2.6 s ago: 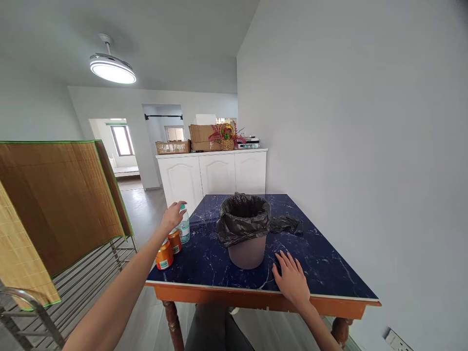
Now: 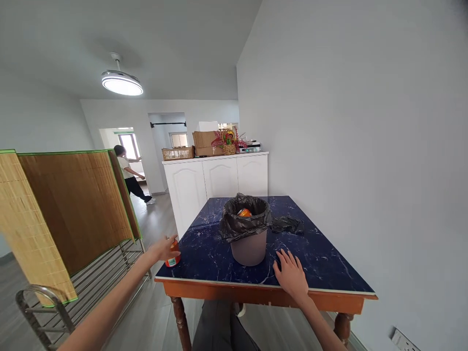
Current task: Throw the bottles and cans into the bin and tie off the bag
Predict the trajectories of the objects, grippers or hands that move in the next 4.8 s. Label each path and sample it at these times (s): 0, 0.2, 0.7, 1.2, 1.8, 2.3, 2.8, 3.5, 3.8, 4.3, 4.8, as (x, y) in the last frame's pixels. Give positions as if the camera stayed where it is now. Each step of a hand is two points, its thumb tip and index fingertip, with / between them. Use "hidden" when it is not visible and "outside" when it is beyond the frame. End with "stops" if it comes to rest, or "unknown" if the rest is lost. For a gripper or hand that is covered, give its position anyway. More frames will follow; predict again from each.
orange drink can: (172, 253) (179, 235) (249, 212) (249, 212) (249, 212) hidden hidden hidden hidden hidden hidden
black trash bag: (246, 219) (246, 219) (246, 219) (246, 219) (246, 218) (244, 209) (247, 202) (246, 191) (244, 185) (214, 166) (190, 233)
left hand: (182, 248)/(179, 235) (183, 233)/(178, 224) (240, 199)/(231, 185) (221, 215)/(222, 231) (226, 204)/(227, 205) (215, 194)/(216, 195) unknown
right hand: (275, 263)/(277, 253) (275, 263)/(277, 253) (275, 264)/(277, 254) (275, 220)/(269, 227) (263, 203)/(262, 204) (270, 191)/(269, 192) (273, 173)/(271, 175) (276, 157)/(273, 159) (273, 148)/(277, 149) (263, 120)/(267, 120) (226, 184)/(227, 179)

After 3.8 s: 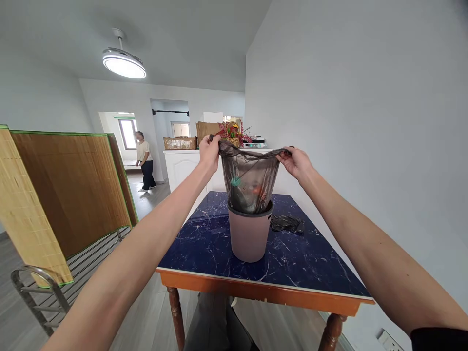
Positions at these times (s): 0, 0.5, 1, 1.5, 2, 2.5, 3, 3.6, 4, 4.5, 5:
black trash bag: (249, 179) (221, 157) (192, 226) (190, 249) (191, 263) (187, 263) (193, 256) (200, 266) (204, 254) (199, 257) (197, 266)
left hand: (220, 136)/(214, 138) (152, 99)/(144, 97) (145, 184)/(132, 179) (144, 238)/(142, 231) (120, 271)/(121, 262) (128, 239)/(134, 236) (160, 216)/(159, 226) (187, 240)/(190, 240) (187, 212)/(191, 217) (187, 210)/(191, 212) (205, 217)/(207, 223)
right hand: (283, 143)/(287, 145) (278, 110)/(284, 111) (232, 178)/(233, 172) (242, 217)/(237, 214) (245, 228)/(247, 235) (251, 224)/(246, 223) (224, 235)/(223, 243) (214, 245)/(215, 250) (219, 224)/(219, 230) (209, 211)/(210, 216) (203, 226)/(203, 205)

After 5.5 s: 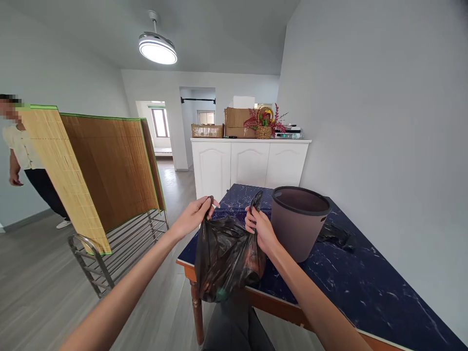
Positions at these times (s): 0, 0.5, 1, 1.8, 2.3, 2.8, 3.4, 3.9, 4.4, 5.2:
black trash bag: (228, 257) (227, 261) (236, 261) (233, 263) (232, 263) (231, 264) (230, 269) outside (393, 279) (404, 290)
left hand: (215, 198)/(220, 207) (237, 217)/(238, 202) (229, 229)/(229, 233) (229, 217)/(235, 232) (237, 209)/(239, 218) (225, 217)/(225, 226) (205, 229)/(209, 231) (215, 253)/(212, 242) stops
right hand: (248, 206)/(244, 212) (221, 209)/(215, 216) (233, 203)/(236, 227) (246, 222)/(239, 220) (242, 228)/(235, 222) (257, 267)/(253, 261) (240, 247)/(242, 250) (417, 304)/(412, 301) (423, 268)/(422, 273) (314, 246)/(307, 222)

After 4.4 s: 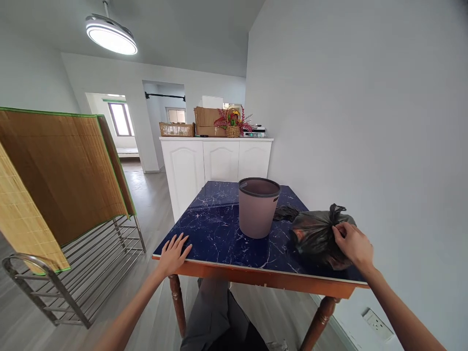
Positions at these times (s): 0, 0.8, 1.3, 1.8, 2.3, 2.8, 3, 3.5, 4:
black trash bag: (286, 214) (286, 214) (284, 213) (272, 229) (266, 259) (247, 240) (231, 224) (217, 225) (215, 222)
left hand: (189, 248)/(188, 237) (189, 247)/(190, 236) (189, 248)/(190, 237) (191, 247)/(192, 238) (244, 237)/(247, 235) (219, 214)/(216, 223) (194, 203)/(193, 211) (193, 197)/(197, 207) (197, 203)/(198, 213)
right hand: (334, 227)/(335, 231) (272, 227)/(267, 208) (261, 217)/(265, 212) (278, 221)/(280, 220) (285, 230)/(274, 222) (276, 239)/(277, 225) (264, 241)/(267, 232) (231, 229)/(234, 228) (216, 208)/(220, 216)

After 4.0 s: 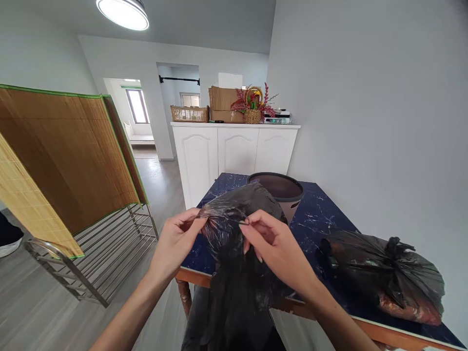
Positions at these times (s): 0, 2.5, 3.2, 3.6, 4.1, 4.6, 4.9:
black trash bag: (240, 253) (270, 212) (282, 227) (271, 202) (251, 190) (248, 199) (252, 201)
left hand: (210, 212)/(211, 225) (258, 192)/(264, 192) (250, 206)/(247, 221) (244, 189)/(244, 204) (217, 170)/(215, 177) (219, 200)/(212, 200) (225, 222)/(224, 208)
right hand: (240, 225)/(245, 237) (257, 198)/(256, 199) (246, 212)/(247, 209) (264, 176)/(273, 181) (263, 168)/(266, 168) (276, 176)/(276, 174) (279, 221)/(277, 209)

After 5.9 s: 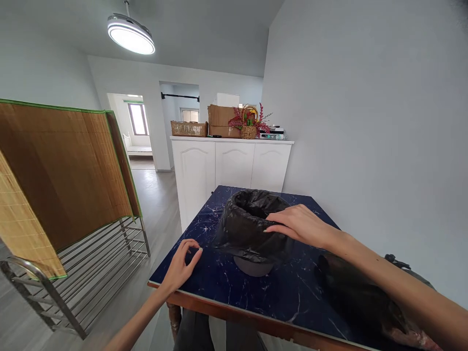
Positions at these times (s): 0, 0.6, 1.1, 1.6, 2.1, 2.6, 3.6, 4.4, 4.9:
black trash bag: (377, 300) (377, 300) (377, 300) (377, 300) (377, 300) (377, 300) (378, 283) (280, 251) (275, 252)
black trash bag: (253, 225) (327, 210) (337, 210) stops
mauve plastic waste bin: (253, 258) (320, 232) stops
left hand: (200, 248)/(200, 249) (198, 253)/(197, 255) (199, 251)/(198, 254) (199, 249)/(197, 251) (199, 248)/(197, 250) (198, 248)/(196, 250) (201, 247)/(198, 249) (201, 247)/(198, 250) (254, 249)/(256, 244)
right hand: (266, 229)/(273, 231) (326, 205)/(330, 202) (277, 282)/(273, 266) (284, 275)/(276, 268) (284, 276)/(276, 270) (283, 276)/(276, 270) (398, 279)/(398, 268) (273, 268)/(274, 248) (268, 256)/(262, 245)

